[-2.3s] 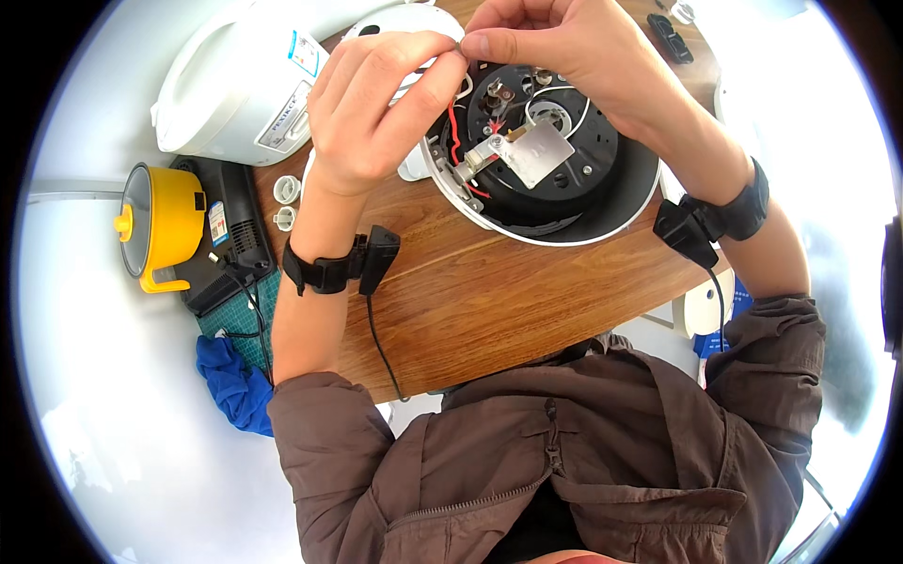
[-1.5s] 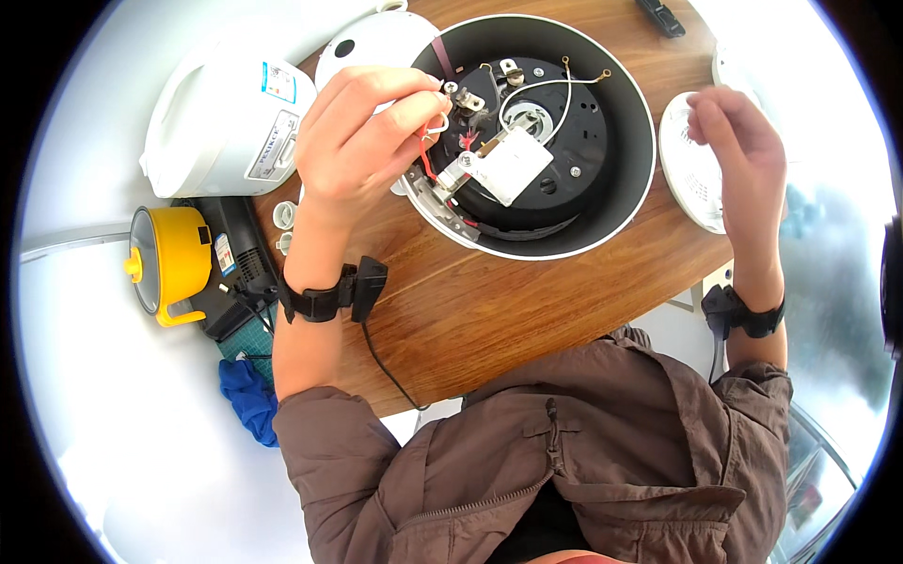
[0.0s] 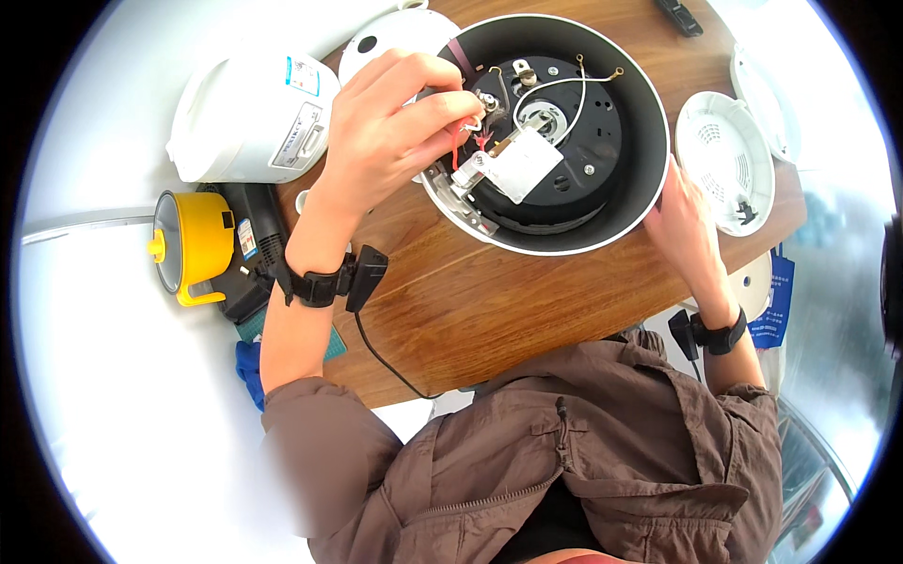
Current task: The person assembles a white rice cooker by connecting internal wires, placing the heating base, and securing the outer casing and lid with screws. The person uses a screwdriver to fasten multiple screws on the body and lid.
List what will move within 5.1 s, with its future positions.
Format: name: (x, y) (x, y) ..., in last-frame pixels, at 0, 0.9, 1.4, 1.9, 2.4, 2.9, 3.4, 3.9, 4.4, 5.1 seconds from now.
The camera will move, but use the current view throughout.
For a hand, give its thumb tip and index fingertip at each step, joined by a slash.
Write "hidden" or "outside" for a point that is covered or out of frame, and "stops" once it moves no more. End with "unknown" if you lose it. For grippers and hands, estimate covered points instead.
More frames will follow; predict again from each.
flag-patterned screwdriver: hidden hidden (708, 109) (633, 23) (606, 21) (576, 16) (507, 25) (465, 75) (471, 138) hidden
red and white wire bundle: (463, 135) (467, 132) (472, 136) (472, 135) (472, 133) (474, 134) (470, 131) (458, 133) (455, 128) (426, 145)
left hand: (457, 122)/(475, 107) (465, 122)/(480, 104) (466, 123)/(480, 108) (469, 119)/(476, 108) (470, 116)/(476, 108) (466, 119)/(481, 108) (464, 117)/(480, 105) (463, 116)/(475, 102) (465, 117)/(471, 102) (443, 130)/(445, 111)
right hand: (648, 188)/(651, 150) (624, 128)/(628, 79) (708, 78)/(732, 34) unknown

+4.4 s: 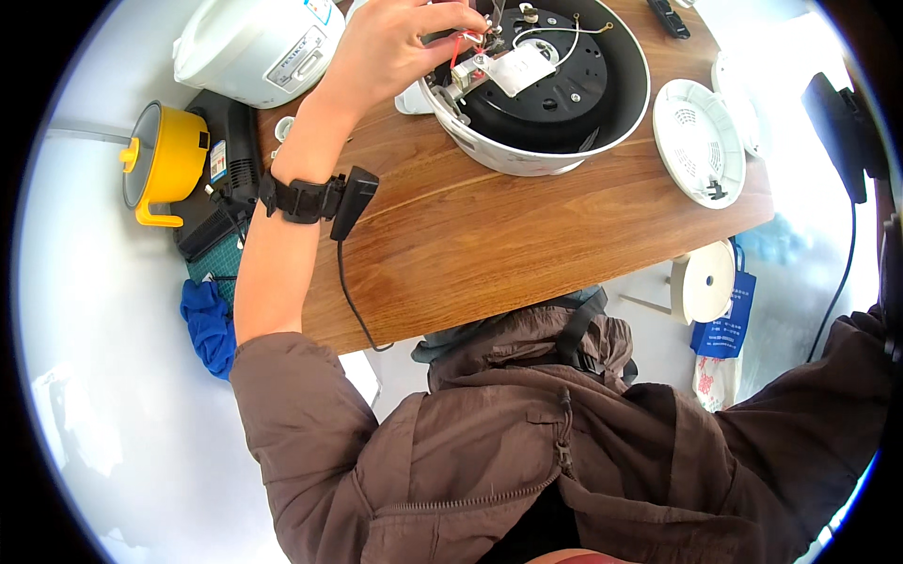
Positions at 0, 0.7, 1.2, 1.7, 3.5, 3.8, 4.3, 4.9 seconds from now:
flag-patterned screwdriver: (499, 8) hidden hidden (518, 24) outside (730, 58) (716, 111) (732, 134)
red and white wire bundle: (466, 41) (435, 51) (457, 35) (462, 27) (473, 25) stops
left hand: (474, 40)/(483, 26) (450, 48)/(457, 31) (474, 38)/(480, 23) (466, 15)/(471, 2) (455, 68)/(450, 44) (493, 56)/(493, 21) (555, 72)/(513, 40) (508, 65)/(498, 17)
right hand: outside (598, 10)/outside (621, 5)/outside outside unknown

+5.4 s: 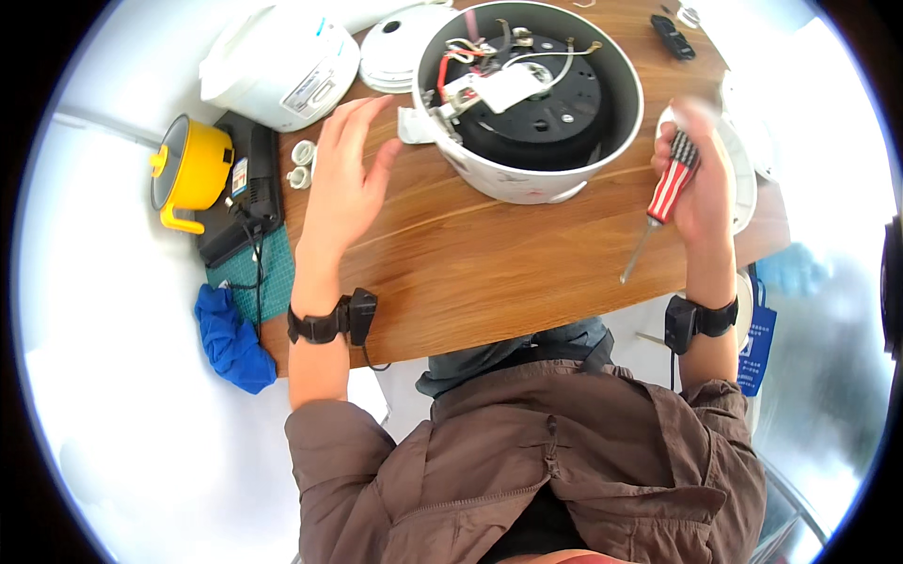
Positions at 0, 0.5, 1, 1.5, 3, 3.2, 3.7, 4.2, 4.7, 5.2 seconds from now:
white rice cooker body: (528, 102) (528, 102) (528, 102) (535, 100) (551, 97) (531, 100) (523, 99) stops
flag-patterned screwdriver: (666, 197) (636, 217) (631, 218) (634, 212) (636, 169) stops
white vented base cover: (732, 172) (732, 172) (732, 172) (732, 172) (732, 172) (732, 172) (732, 172) (732, 172) (710, 162) (761, 90)
left hand: (391, 141)/(389, 101) (343, 158)/(348, 138) (386, 166)/(390, 156) (412, 95)/(426, 76) (452, 105)/(443, 79) (431, 108)/(437, 79) (411, 112)/(425, 90) (404, 109)/(424, 92) (408, 110)/(425, 91) (393, 94)/(403, 74)
right hand: (692, 125)/(673, 105) (643, 140)/(630, 143) (641, 139)/(626, 140) (646, 122)/(624, 121) (621, 138)/(621, 117) (620, 135)/(622, 108) (652, 173)/(670, 139) (683, 216)/(684, 192) (689, 225)/(687, 199) (751, 204)/(746, 170)

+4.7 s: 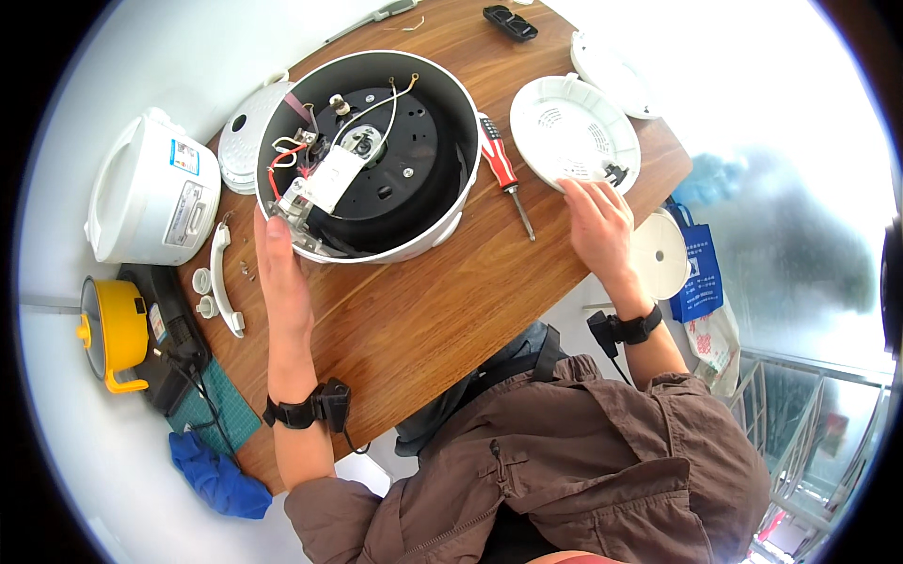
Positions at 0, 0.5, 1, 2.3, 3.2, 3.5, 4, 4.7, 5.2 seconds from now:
white vented base cover: (574, 135) (599, 46) (414, 118) (395, 168) outside outside outside (388, 120) (366, 128)
left hand: (268, 215)/(281, 184) (246, 210)/(254, 178) (320, 281)/(301, 296) (280, 301)/(283, 335) (239, 220)/(228, 200) (284, 212)/(274, 192) (242, 210)/(231, 179) (224, 214)/(225, 160) (259, 218)/(245, 150)
right hand: (579, 200)/(567, 178) (628, 160)/(610, 132) (561, 278)/(538, 276) (593, 178)/(618, 184) (709, 3)/outside (716, 9)/outside outside (470, 28)/(446, 52) (453, 33)/(439, 52)

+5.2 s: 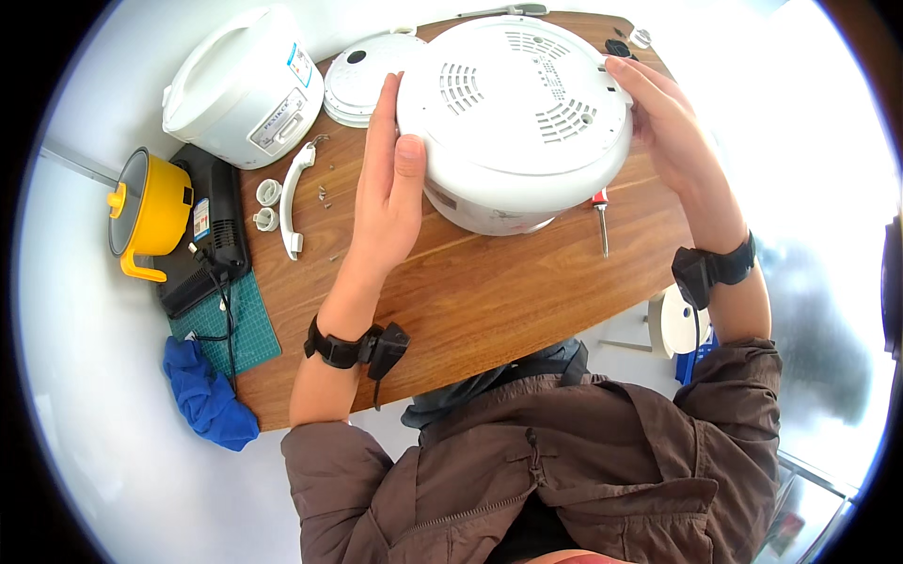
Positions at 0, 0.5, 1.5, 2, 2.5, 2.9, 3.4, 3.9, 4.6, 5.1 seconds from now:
white vented base cover: (514, 107) (519, 99) (516, 106) (504, 111) (488, 83) (411, 34) (382, 41) (471, 69) (533, 74) (530, 88)
left hand: (415, 141)/(399, 76) (405, 96)/(399, 60) (397, 91)/(411, 60) (374, 81)/(403, 60) (364, 30)/(405, 29) outside outside (372, 1)/(409, 14) (436, 12)/(456, 30) (411, 33)/(438, 30)
right hand: (616, 62)/(590, 70) (618, 62)/(595, 72) (629, 74)/(600, 73) (617, 82)/(586, 77) (640, 67)/(599, 73) (673, 3)/outside outside (632, 6)/(591, 1) (616, 21)/(560, 2) (596, 34)/(563, 17)

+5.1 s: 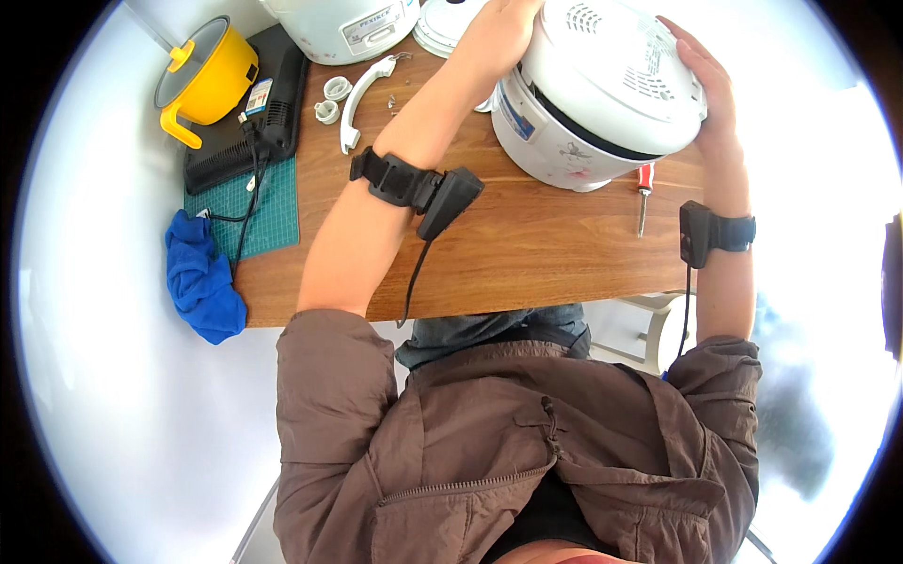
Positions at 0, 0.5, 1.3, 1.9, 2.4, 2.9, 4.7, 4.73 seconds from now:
white vented base cover: (615, 68) (604, 70) (598, 78) (614, 88) (613, 91) (599, 94) (585, 87) (586, 86)
left hand: outside outside outside/(563, 9) outside/(557, 1) outside (536, 3)/(556, 10) (513, 17)/(534, 23) (514, 18)/(535, 22)
right hand: (682, 43)/(656, 23) (677, 44)/(652, 29) (676, 55)/(655, 40) (693, 54)/(660, 35) (674, 54)/(645, 38) (669, 53)/(645, 36) (662, 62)/(629, 58) (662, 61)/(630, 59)

